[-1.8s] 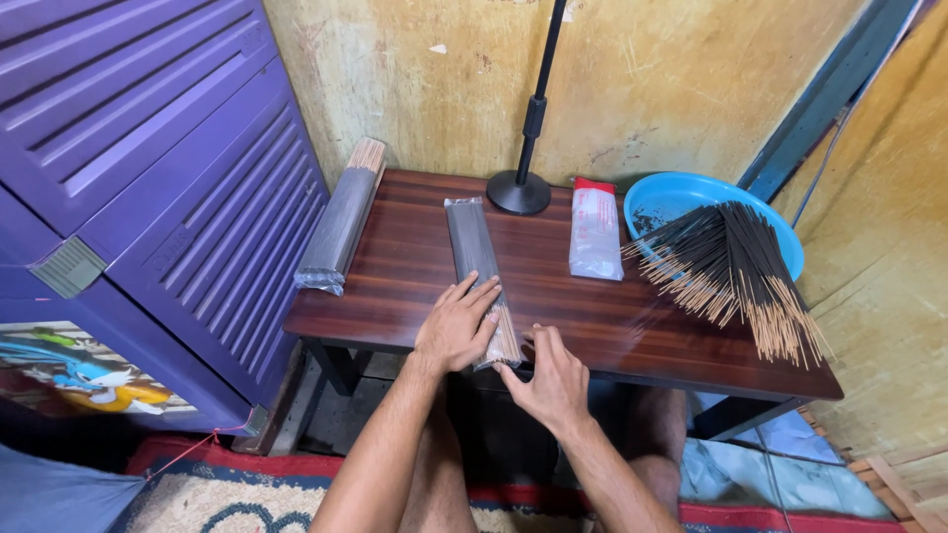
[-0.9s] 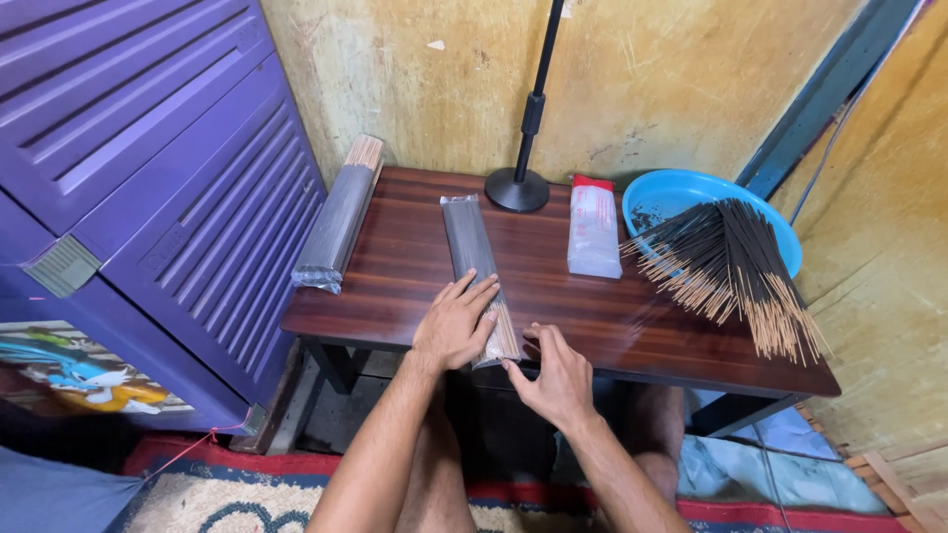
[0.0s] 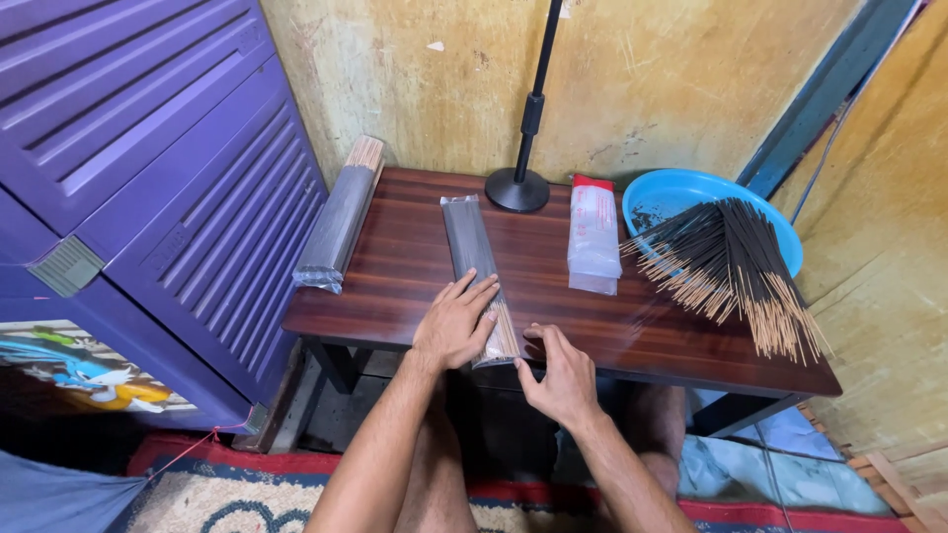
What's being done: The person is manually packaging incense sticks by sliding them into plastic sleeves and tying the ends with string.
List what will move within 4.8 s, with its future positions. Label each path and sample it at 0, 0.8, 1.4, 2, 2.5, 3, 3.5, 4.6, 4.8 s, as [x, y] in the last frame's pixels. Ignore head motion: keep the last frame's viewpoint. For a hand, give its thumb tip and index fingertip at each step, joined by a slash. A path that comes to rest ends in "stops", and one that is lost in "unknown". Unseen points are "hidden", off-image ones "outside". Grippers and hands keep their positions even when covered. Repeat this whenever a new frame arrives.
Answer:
single black incense stick: hidden hidden hidden hidden hidden [625, 242] [571, 330] [481, 360] [483, 370]
left hand: [492, 315]/[496, 287] [492, 316]/[497, 287] [491, 315]/[496, 287] [494, 314]/[493, 286] [589, 257]/[568, 265] [572, 269]/[563, 272] [537, 385]/[529, 394] [459, 334]/[466, 319] [446, 328]/[458, 328]
right hand: [521, 363]/[528, 335] [504, 364]/[527, 332] [494, 367]/[525, 331] [533, 372]/[554, 346] [640, 349]/[659, 345] [641, 342]/[659, 340] [553, 335]/[549, 332] [513, 399]/[502, 391] [503, 404]/[497, 393]

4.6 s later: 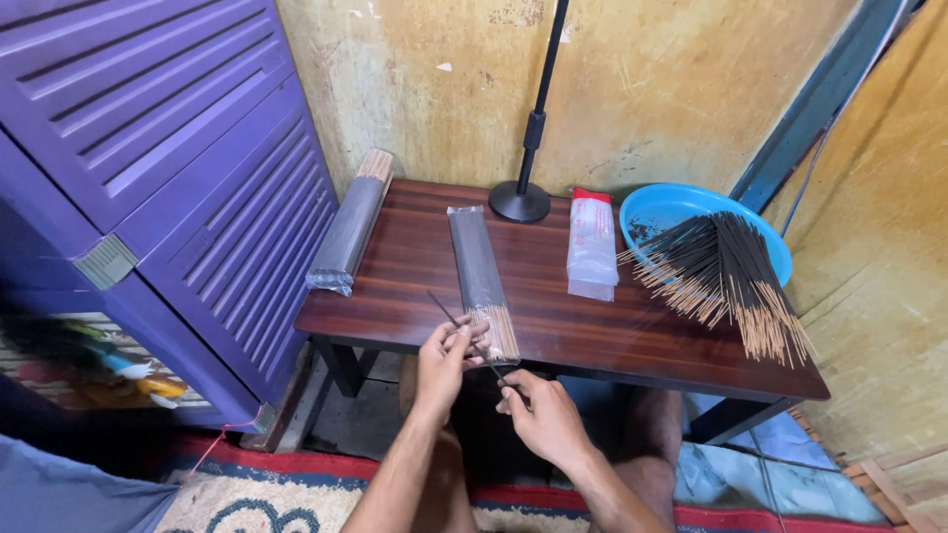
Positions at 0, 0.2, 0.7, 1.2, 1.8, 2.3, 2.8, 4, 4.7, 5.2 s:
single black incense stick: [483, 357] [485, 367] [520, 416] [531, 455] [524, 455] [527, 452] [522, 446] [528, 406] [510, 361] [507, 326]
left hand: [463, 332]/[470, 319] [450, 326]/[462, 327] [487, 365]/[484, 339] [482, 358]/[479, 353] [504, 381]/[506, 392] [514, 373]/[524, 382] [508, 375]/[505, 398] [501, 317]/[502, 290] stops
right hand: [513, 394]/[502, 387] [503, 399]/[498, 389] [517, 391]/[510, 387] [522, 422]/[514, 427] [514, 394]/[509, 399] [519, 398]/[512, 400] [518, 391]/[508, 394] [522, 388]/[518, 393] [517, 374]/[509, 384] [520, 383]/[513, 393]

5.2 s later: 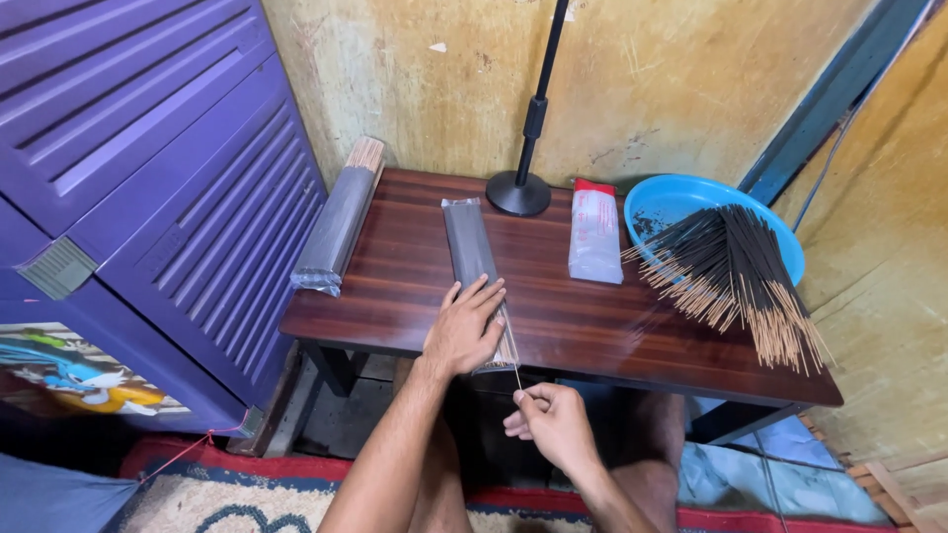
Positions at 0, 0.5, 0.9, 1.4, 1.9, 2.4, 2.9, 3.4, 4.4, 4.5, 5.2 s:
single black incense stick: [507, 333] [504, 316] [499, 297] [499, 294] hidden hidden hidden hidden hidden hidden hidden
right hand: [521, 395]/[513, 405] [522, 389]/[513, 403] [512, 372]/[505, 376] [516, 379]/[532, 343] [517, 370]/[533, 344] [517, 372]/[531, 346] [520, 370]/[532, 347] [517, 375]/[532, 349] [513, 373]/[531, 353] [511, 373]/[531, 355] [511, 380]/[526, 365]

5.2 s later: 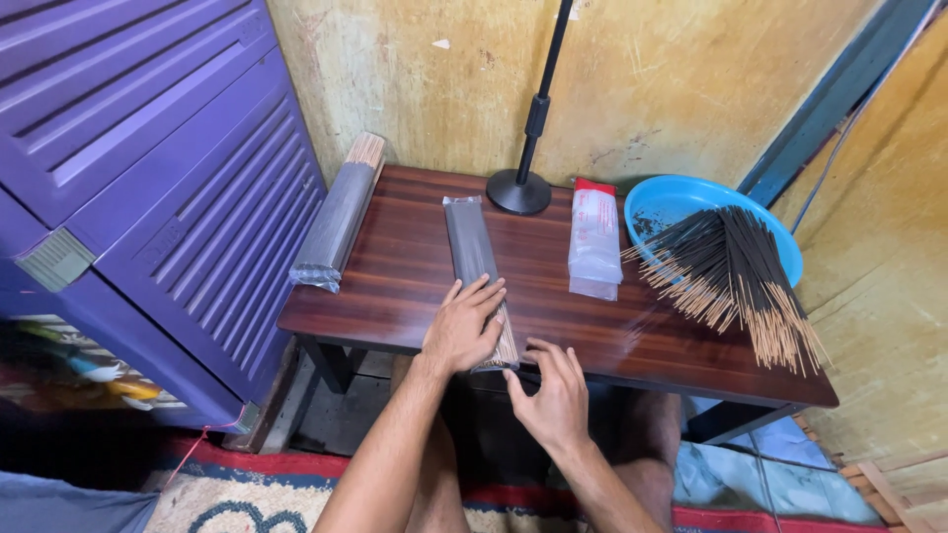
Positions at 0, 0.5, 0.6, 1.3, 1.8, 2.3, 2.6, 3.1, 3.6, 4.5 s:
single black incense stick: hidden hidden hidden [672, 239] [640, 260] [548, 342] [469, 337] [459, 343] [496, 393] [544, 479]
left hand: [495, 322]/[501, 293] [515, 313]/[506, 297] [535, 306]/[529, 292] [616, 250]/[606, 253] [555, 312]/[543, 317] [491, 380]/[492, 389] [466, 343]/[476, 324] [487, 371]/[488, 366] [474, 361]/[481, 354] [491, 371]/[492, 365]
right hand: [511, 375]/[525, 360] [622, 357]/[627, 354] [645, 354]/[650, 350] [651, 351]/[660, 352] [635, 348]/[637, 348] [541, 368]/[531, 361] [518, 411]/[498, 410] [504, 401]/[501, 388] [498, 408]/[499, 388] [538, 449]/[530, 449]

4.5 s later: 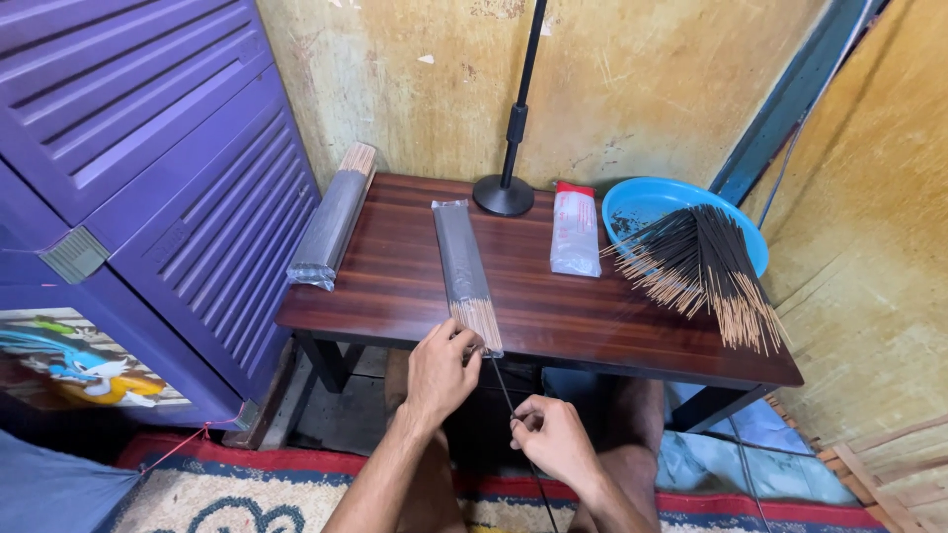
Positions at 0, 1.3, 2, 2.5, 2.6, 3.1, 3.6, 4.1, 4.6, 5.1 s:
single black incense stick: [526, 452] [514, 434] [505, 394] [493, 358] [494, 360] [487, 312] [485, 293] [482, 284] [482, 284] hidden
left hand: [474, 353]/[475, 348] [495, 359]/[502, 365] [482, 302]/[485, 272] [479, 303]/[476, 276] [479, 304]/[477, 276] [481, 305]/[478, 276] stops
right hand: [519, 425]/[513, 425] [502, 397]/[497, 398] [503, 390]/[499, 393] [490, 363]/[486, 370] [495, 378]/[492, 387] [494, 361]/[490, 370] [495, 354]/[489, 363] [493, 358]/[489, 362] [500, 357]/[513, 326] [500, 358]/[513, 324]

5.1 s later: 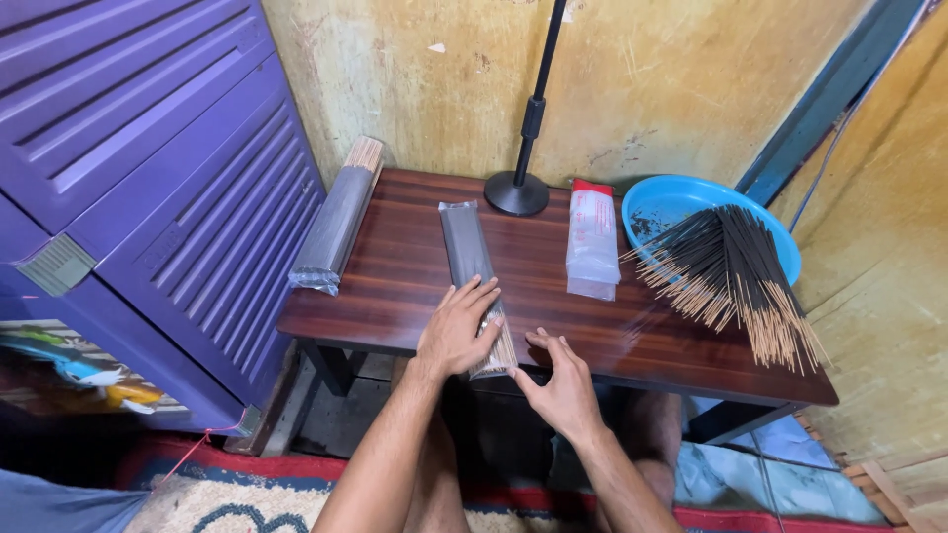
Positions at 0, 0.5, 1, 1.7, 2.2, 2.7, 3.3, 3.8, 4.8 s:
left hand: [498, 322]/[497, 292] [499, 322]/[497, 292] [499, 323]/[498, 292] [498, 320]/[495, 289] [498, 322]/[495, 290] [501, 324]/[499, 292] [501, 370]/[492, 341] [506, 371]/[500, 357] [501, 367]/[502, 366]
right hand: [515, 375]/[530, 339] [517, 372]/[529, 342] [516, 371]/[530, 342] [521, 373]/[517, 366] stops

